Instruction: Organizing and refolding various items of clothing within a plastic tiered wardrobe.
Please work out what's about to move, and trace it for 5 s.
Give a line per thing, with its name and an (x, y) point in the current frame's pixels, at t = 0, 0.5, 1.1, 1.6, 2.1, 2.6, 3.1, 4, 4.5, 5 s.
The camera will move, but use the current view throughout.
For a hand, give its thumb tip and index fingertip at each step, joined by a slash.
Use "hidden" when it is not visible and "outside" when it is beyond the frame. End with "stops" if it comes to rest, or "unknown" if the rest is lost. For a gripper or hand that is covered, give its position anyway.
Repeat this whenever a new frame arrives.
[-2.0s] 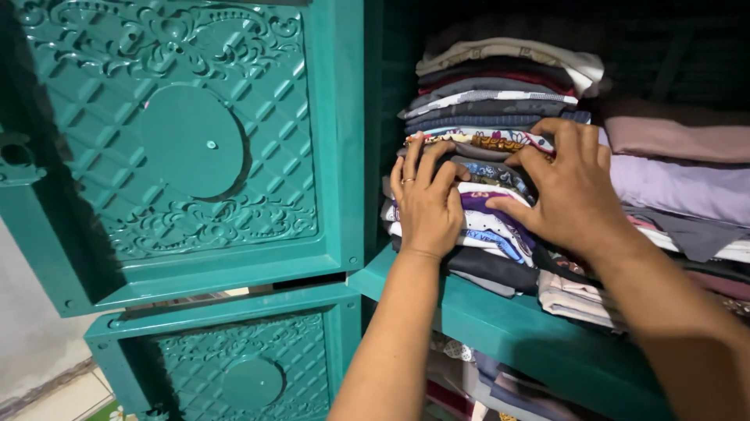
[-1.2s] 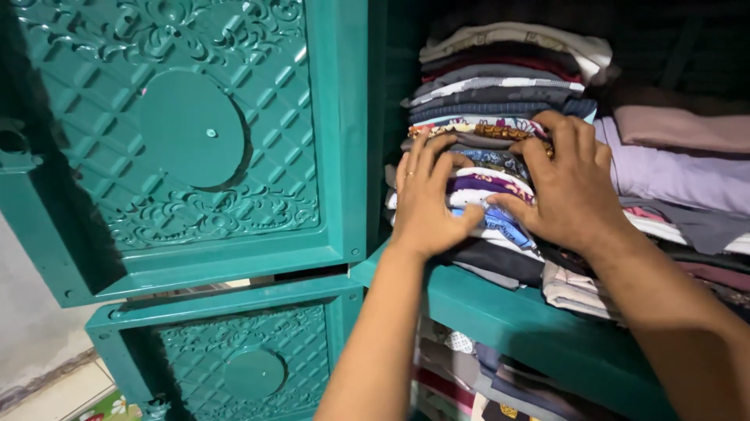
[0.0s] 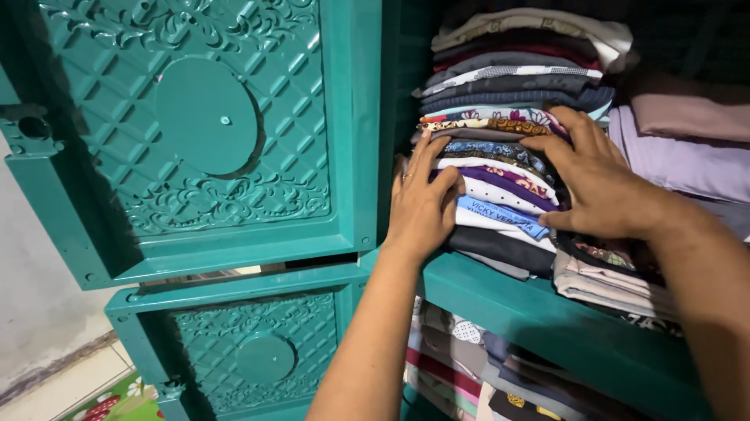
left hand: (455, 194)/(454, 188) (481, 205)/(459, 197) (476, 198)/(456, 192) (475, 196)/(456, 191) (466, 193)/(457, 185) (458, 189)/(455, 178) (467, 196)/(458, 183) (486, 202)/(456, 189) (481, 203)/(457, 185) (471, 218)/(452, 186)
right hand: (537, 227)/(523, 137) (526, 225)/(528, 138) (537, 227)/(528, 139) (514, 217)/(529, 138) (529, 207)/(530, 134) (533, 217)/(527, 136) (525, 207)/(529, 136) (535, 211)/(527, 138) (514, 230)/(528, 133) (527, 216)/(527, 135)

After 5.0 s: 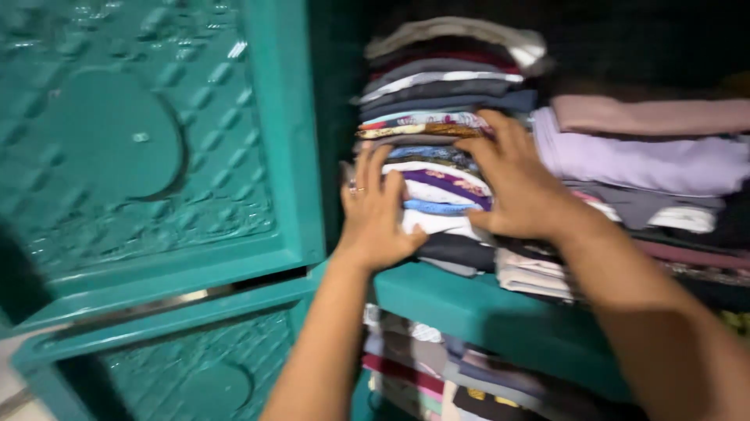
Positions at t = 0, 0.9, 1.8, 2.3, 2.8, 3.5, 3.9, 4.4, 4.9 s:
left hand: (420, 223)/(399, 194) (445, 192)/(428, 183) outside outside outside outside outside outside outside
right hand: (471, 218)/(462, 141) outside outside outside outside outside outside outside outside

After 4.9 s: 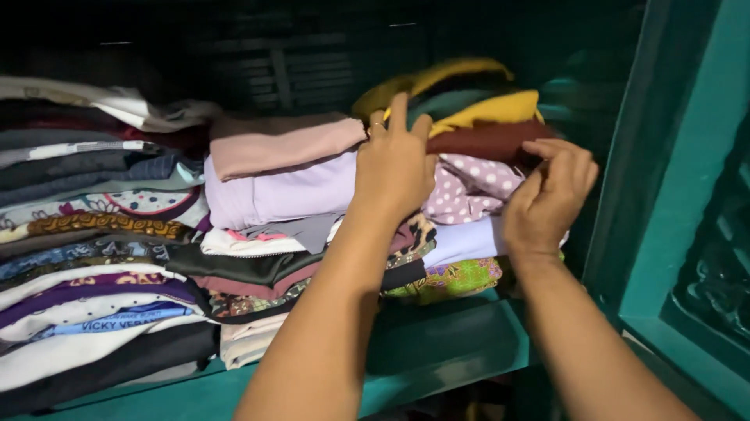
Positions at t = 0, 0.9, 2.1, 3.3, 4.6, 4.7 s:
pink polka-dot garment: (480, 187) (474, 196) (499, 153) (508, 187) (474, 215) (474, 215)
bright yellow folded garment: (431, 82) (421, 94) (412, 77) (416, 100) stops
left hand: (434, 173)/(431, 130) (417, 187)/(426, 143) (442, 170)/(467, 119) (404, 194)/(456, 120) (441, 188)/(469, 131) (440, 169)/(468, 132)
right hand: (538, 169)/(525, 153) (511, 185)/(505, 165) (446, 203)/(432, 197) (463, 203)/(467, 193) (481, 202)/(494, 139) (487, 191)/(496, 142)

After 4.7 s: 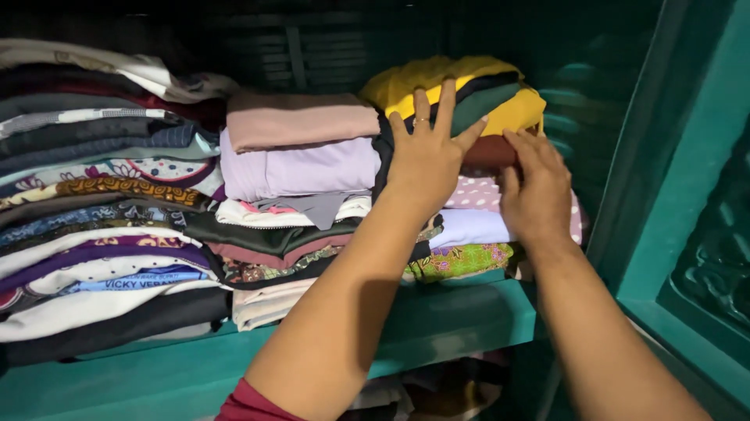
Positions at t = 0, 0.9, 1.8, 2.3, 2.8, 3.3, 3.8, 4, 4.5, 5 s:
pale lavender trousers: (469, 228) (469, 228) (485, 214) (464, 228) (461, 225) (474, 209) (475, 161) (477, 122) (392, 342) (367, 418)
left hand: (453, 153)/(484, 116) (479, 252)/(507, 196) (451, 235)/(462, 214) (447, 253)/(431, 220) (434, 240)/(427, 201) (416, 227)/(422, 198) (450, 271)/(440, 191) (439, 308)/(447, 287) unknown
right hand: (499, 177)/(512, 128) (512, 183)/(511, 155) (504, 208)/(498, 186) (507, 216)/(498, 196) (463, 241)/(469, 207) (514, 210)/(535, 194) unknown

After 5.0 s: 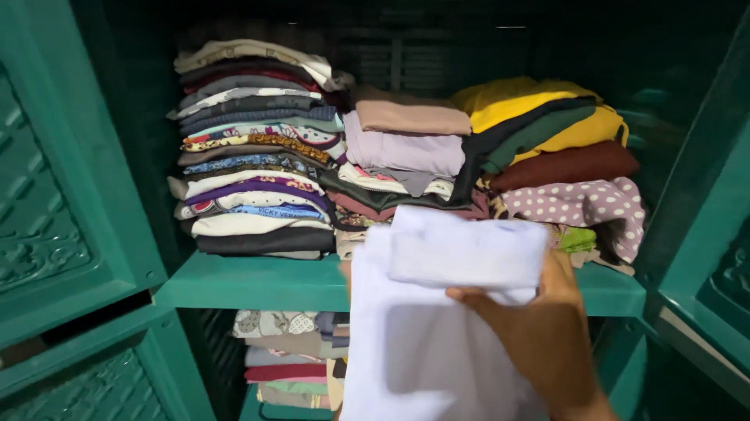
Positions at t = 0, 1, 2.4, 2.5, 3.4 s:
pale lavender trousers: (443, 310) (367, 320) (380, 309) (379, 282) (239, 329)
right hand: (455, 289)/(494, 252) (392, 326)/(400, 292) (421, 250)/(404, 247) (410, 204)/(383, 197) (240, 119)/(242, 89)

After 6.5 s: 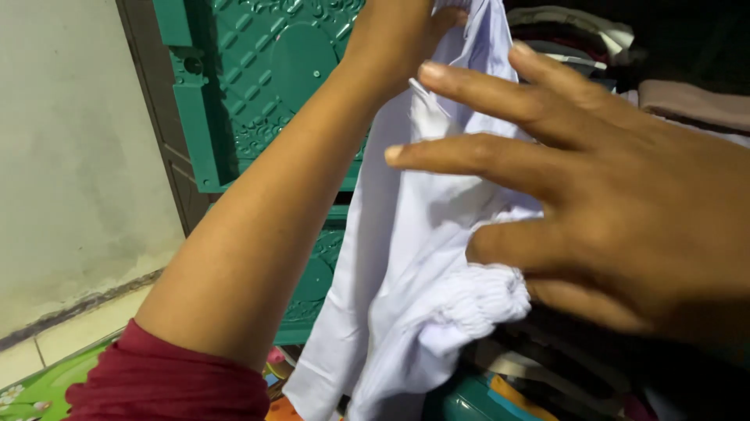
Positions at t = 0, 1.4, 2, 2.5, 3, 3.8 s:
pale lavender trousers: (416, 246) (501, 201) (533, 193) (552, 193) (539, 226) (553, 231)
left hand: (461, 16)/outside (501, 99)/(485, 13) (427, 293)/(424, 239) (429, 327)/(435, 332) (484, 56)/(520, 76) (495, 67)/(499, 94)
right hand: (514, 280)/(481, 252) (627, 79)/(630, 65) unknown

